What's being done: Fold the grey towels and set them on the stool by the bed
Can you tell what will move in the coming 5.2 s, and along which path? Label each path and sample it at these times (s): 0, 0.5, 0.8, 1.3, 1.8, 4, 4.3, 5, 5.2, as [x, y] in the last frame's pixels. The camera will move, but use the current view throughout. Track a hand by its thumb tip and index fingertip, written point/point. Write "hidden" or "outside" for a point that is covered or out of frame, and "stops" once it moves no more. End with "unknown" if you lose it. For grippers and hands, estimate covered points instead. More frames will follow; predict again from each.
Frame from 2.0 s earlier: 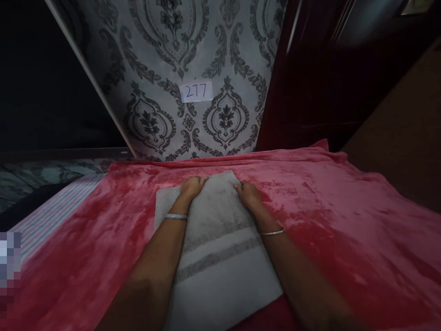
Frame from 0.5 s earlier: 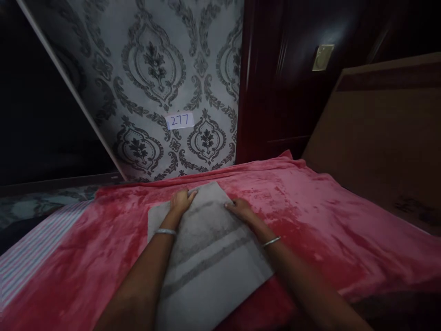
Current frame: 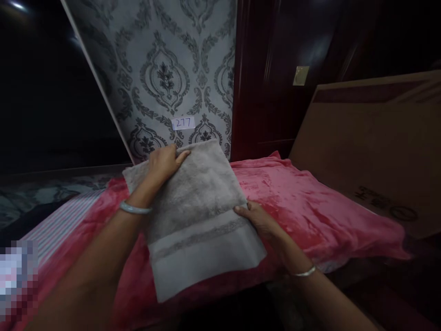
grey towel: [196, 216] [213, 241] [210, 240] [212, 235] [212, 234] [214, 226] [213, 229] stops
left hand: [187, 152]/[175, 154] [208, 189]/[203, 191] [207, 184]/[201, 186] [208, 187]/[205, 189] [208, 186]/[204, 189] [179, 222]/[171, 211] unknown
right hand: [234, 208]/[230, 207] [249, 233]/[245, 231] [247, 230]/[244, 226] [217, 238]/[214, 218] [211, 258]/[206, 234] [260, 215]/[261, 205] [265, 220]/[262, 209] [230, 217]/[228, 205] [240, 211]/[239, 201]

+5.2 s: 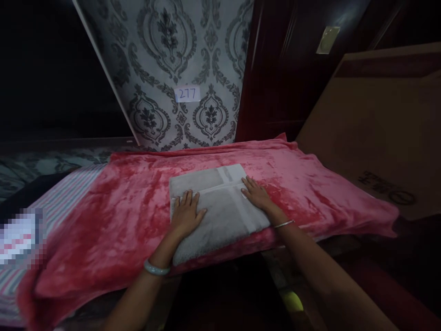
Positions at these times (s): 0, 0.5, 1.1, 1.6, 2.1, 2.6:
grey towel: [215, 208] [214, 208] [217, 208] [218, 203] [224, 198] [265, 154]
left hand: [203, 209]/[198, 195] [186, 205]/[181, 195] [180, 206]/[174, 192] [174, 216]/[175, 196] [181, 203]/[183, 194] [194, 134]/[192, 126]
right hand: [242, 190]/[242, 180] [224, 202]/[222, 190] [204, 257]/[193, 227] [213, 234]/[194, 216] [226, 218]/[206, 203] [320, 95]/[296, 104]

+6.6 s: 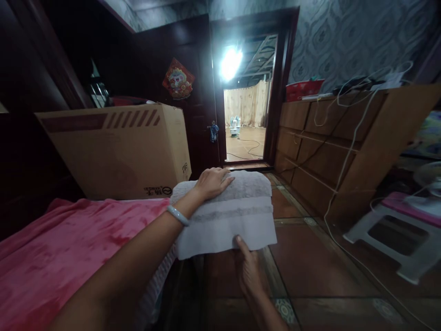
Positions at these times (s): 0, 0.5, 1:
left hand: [233, 177]/[231, 174] [211, 204]/[209, 180] [218, 208]/[213, 179]
right hand: [238, 235]/[240, 226] [285, 235]/[286, 235] [233, 187]/[233, 172]

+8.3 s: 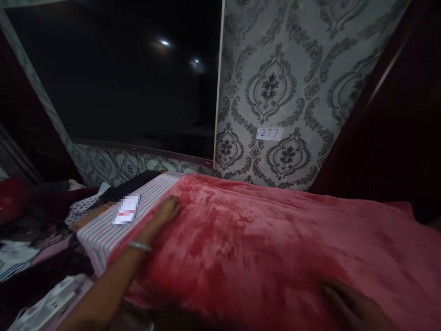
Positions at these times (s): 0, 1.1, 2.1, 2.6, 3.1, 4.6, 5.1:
pink fleece blanket: [265, 248] [250, 220] [246, 220] [258, 223] [279, 221] [277, 230] [268, 231]
left hand: [177, 206]/[179, 202] [192, 172]/[190, 172] [190, 167]/[187, 166] [214, 174]/[212, 173] [239, 193]/[238, 192] unknown
right hand: [316, 275]/[309, 274] [277, 226]/[272, 230] [277, 228]/[272, 230] [279, 229]/[271, 227] [278, 225]/[272, 219] unknown

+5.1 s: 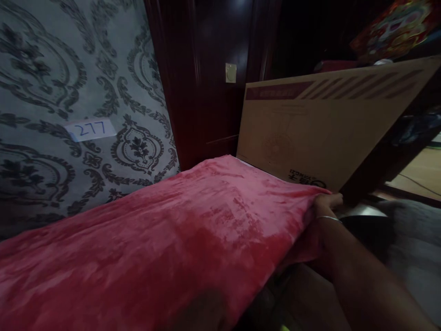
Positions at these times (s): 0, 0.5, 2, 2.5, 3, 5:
pink fleece blanket: [165, 239] [166, 234] [169, 259] [157, 285] [150, 303] [154, 283]
right hand: [320, 190]/[324, 190] [304, 188]/[309, 184] unknown

